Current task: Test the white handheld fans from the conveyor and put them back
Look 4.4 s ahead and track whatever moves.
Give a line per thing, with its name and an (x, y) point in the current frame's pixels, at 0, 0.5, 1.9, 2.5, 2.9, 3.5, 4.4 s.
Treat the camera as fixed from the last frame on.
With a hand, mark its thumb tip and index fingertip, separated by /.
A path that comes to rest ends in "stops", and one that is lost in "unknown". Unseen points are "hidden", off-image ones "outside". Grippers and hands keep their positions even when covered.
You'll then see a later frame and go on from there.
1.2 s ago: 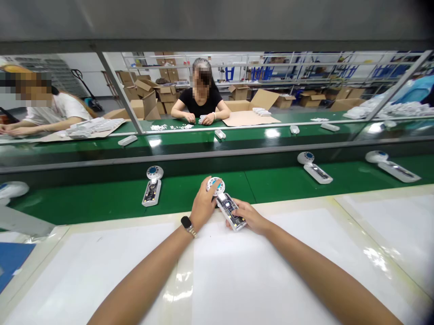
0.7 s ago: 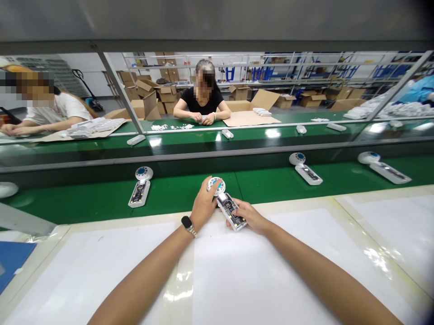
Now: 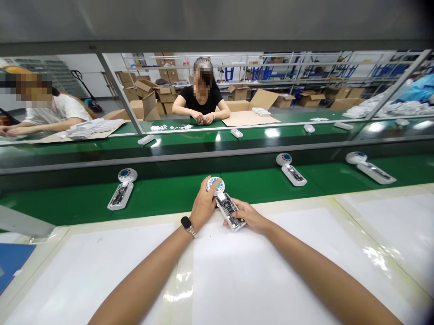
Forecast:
white handheld fan with exposed circuit board: (226, 204) (227, 192) (178, 187) stops
white handheld fan with exposed circuit board: (290, 170) (290, 170) (250, 176) (228, 200) (225, 205) (226, 205) (233, 201)
left hand: (214, 197)/(220, 180) (218, 198)/(216, 178) (220, 198)/(221, 183) (216, 195)/(221, 185) (217, 198)/(222, 186) (217, 197)/(223, 186) (215, 194)/(212, 174)
right hand: (231, 215)/(223, 203) (234, 202)/(230, 189) (256, 180)/(254, 182) (242, 203)/(226, 198) (235, 207)/(226, 207) (235, 208)/(227, 208) (235, 210)/(227, 202)

